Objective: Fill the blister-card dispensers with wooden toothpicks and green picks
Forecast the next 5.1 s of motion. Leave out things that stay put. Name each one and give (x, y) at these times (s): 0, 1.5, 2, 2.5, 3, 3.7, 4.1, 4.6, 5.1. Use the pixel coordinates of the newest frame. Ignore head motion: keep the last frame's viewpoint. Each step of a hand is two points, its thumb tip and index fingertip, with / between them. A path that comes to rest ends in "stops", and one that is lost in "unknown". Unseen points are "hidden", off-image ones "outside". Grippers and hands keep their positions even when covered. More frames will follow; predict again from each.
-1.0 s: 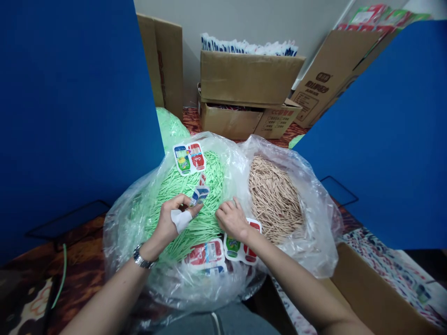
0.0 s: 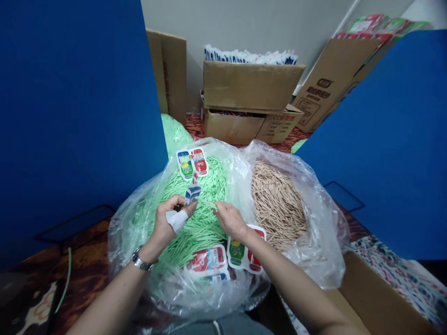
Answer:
twin soda-can printed toothpick pack: (193, 190) (188, 194) (182, 192) (197, 200) (197, 202) (200, 199) (203, 200) (199, 173) (193, 164)
bunch of green picks: hidden hidden hidden (231, 177) (205, 191) hidden hidden hidden hidden
left hand: (195, 205)/(187, 210) (190, 210)/(181, 215) (183, 208)/(175, 215) (193, 216)/(189, 222) (195, 214)/(193, 219) (191, 208)/(192, 197) (200, 205)/(195, 195) (198, 173)/(194, 169) (191, 165)/(179, 153)
right hand: (216, 212)/(212, 208) (211, 228)/(204, 226) (205, 218)/(201, 218) (224, 180)/(217, 181) (202, 197)/(195, 190) (214, 189)/(214, 188) (219, 194)/(219, 193) (246, 220)/(244, 213) (253, 227)/(256, 227)

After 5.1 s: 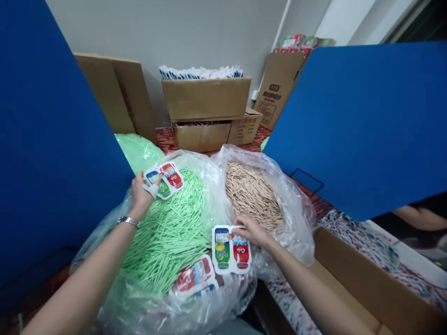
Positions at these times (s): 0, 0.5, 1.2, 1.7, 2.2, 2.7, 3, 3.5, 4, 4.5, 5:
twin soda-can printed toothpick pack: (231, 249) (234, 241) (219, 251) (214, 248) (215, 251) (217, 254) (221, 255) stops
left hand: (162, 182)/(148, 173) (211, 242)/(203, 221) (224, 257)/(216, 266) (224, 260)/(219, 261) (224, 263)/(218, 266) (227, 268)/(220, 272) (228, 269)/(223, 272) (228, 268)/(222, 271) (228, 269)/(220, 274) (229, 270)/(221, 273) (231, 270)/(224, 274)
right hand: (233, 230)/(236, 229) (236, 220)/(236, 223) (222, 240)/(226, 241) (249, 207)/(248, 203) (254, 203)/(252, 202) (256, 213)/(254, 215) (257, 206)/(258, 208) (253, 212)/(256, 211) (252, 211)/(251, 208) (254, 208)/(251, 206) (251, 206)/(250, 213)

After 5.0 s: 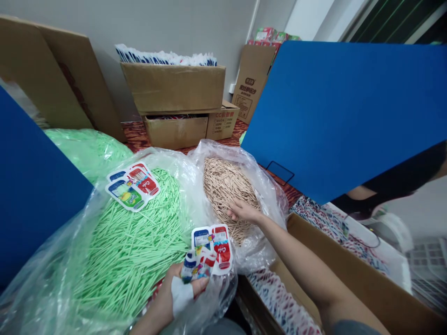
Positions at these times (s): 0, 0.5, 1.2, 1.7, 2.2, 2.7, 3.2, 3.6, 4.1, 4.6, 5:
twin soda-can printed toothpick pack: (198, 265) (195, 241) (183, 243) (178, 248) (167, 253) (137, 245) (125, 249) (124, 234) (116, 239) (107, 230) (123, 228)
bunch of wooden toothpicks: hidden (231, 226) (216, 207) (194, 219) hidden hidden hidden hidden hidden hidden hidden
left hand: (208, 278)/(201, 282) (209, 252)/(205, 225) (191, 249)/(189, 243) (182, 254)/(178, 260) (174, 255)/(172, 255) (149, 252)/(141, 250) (130, 256)/(126, 258) (124, 251)/(109, 265) (121, 252)/(102, 271) (107, 244)/(95, 260) (121, 240)/(110, 257)
right hand: (229, 203)/(230, 210) (224, 217)/(222, 222) (213, 204)/(208, 204) (190, 221)/(183, 222) (177, 235)/(173, 216) (126, 248)/(148, 240) (123, 248)/(139, 244) (132, 238)/(122, 230) (156, 259)/(158, 258) (155, 250)/(158, 248) (135, 258)/(142, 260)

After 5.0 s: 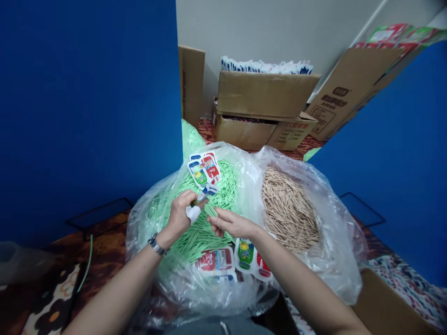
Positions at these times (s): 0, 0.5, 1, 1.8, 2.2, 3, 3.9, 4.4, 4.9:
twin soda-can printed toothpick pack: (207, 193) (215, 203) (212, 206) (218, 203) (213, 179) (238, 188) (247, 216) stops
bunch of green picks: (212, 213) (254, 174) (222, 194) hidden hidden hidden hidden hidden hidden
left hand: (204, 201)/(196, 209) (213, 216)/(205, 223) (212, 215)/(206, 223) (214, 214)/(207, 196) (216, 188)/(214, 183) (233, 196)/(227, 192) (236, 227)/(238, 206) (234, 226)/(239, 212) (236, 233)/(238, 214)
right hand: (211, 218)/(211, 223) (247, 179)/(240, 176) (223, 199)/(216, 185) (232, 191)/(228, 194) (254, 212)/(250, 209) (256, 209)/(262, 186) (254, 217)/(253, 213) (256, 218)/(256, 214) (255, 222)/(255, 216)

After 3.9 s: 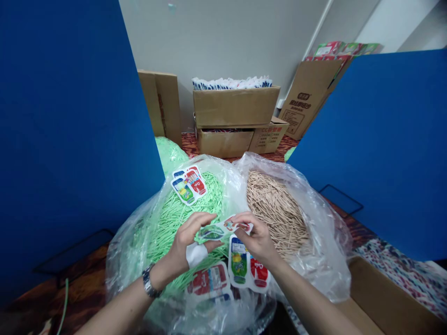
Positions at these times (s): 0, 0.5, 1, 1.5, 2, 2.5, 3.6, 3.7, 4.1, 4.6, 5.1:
twin soda-can printed toothpick pack: (225, 230) (227, 230) (226, 234) (226, 233) (206, 194) (191, 185) stops
twin soda-can printed toothpick pack: (249, 263) (249, 263) (249, 263) (249, 263) (249, 263) (250, 258) (241, 256) (242, 257) (231, 247) (233, 254) (233, 254)
left hand: (218, 242)/(217, 220) (216, 241)/(218, 227) (218, 249)/(217, 229) (217, 241)/(219, 233) (201, 195)/(194, 197) (185, 180)/(176, 174) (249, 266)/(243, 267) (251, 266)/(243, 271) (247, 261)/(244, 258) (248, 268)/(244, 269) (249, 267)/(245, 267)
right hand: (235, 228)/(234, 224) (238, 229)/(236, 225) (237, 233)/(236, 228) (238, 233)/(237, 228) (252, 226)/(251, 209) (258, 242)/(260, 238) (246, 242)/(249, 246) (247, 240)/(249, 247) (267, 224)/(260, 212) (272, 221)/(271, 218) (277, 218)/(274, 217)

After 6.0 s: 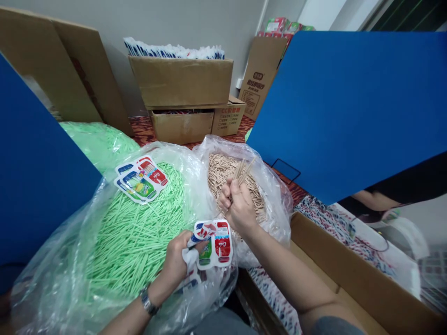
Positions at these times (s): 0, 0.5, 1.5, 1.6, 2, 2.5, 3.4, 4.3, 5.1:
twin soda-can printed toothpick pack: (200, 234) (199, 232) (202, 236) (202, 236) (204, 236) (200, 235) (189, 229) (142, 219) (132, 217)
bunch of wooden toothpicks: (239, 175) (234, 185) (227, 197) (228, 199) (231, 201) (218, 215) hidden hidden hidden
left hand: (202, 243)/(198, 249) (199, 239)/(194, 249) (199, 243)/(195, 252) (199, 244)/(196, 252) (199, 246)/(198, 252) (197, 241)/(194, 251) (191, 235)/(185, 244) (143, 229)/(133, 239) (137, 230)/(124, 241)
right hand: (233, 179)/(227, 183) (226, 191)/(220, 194) (220, 203)/(215, 204) (225, 202)/(219, 203) (228, 203)/(222, 203) (215, 219)/(208, 216) (204, 213)/(196, 194) (154, 217)/(146, 210) (179, 238)/(178, 237)

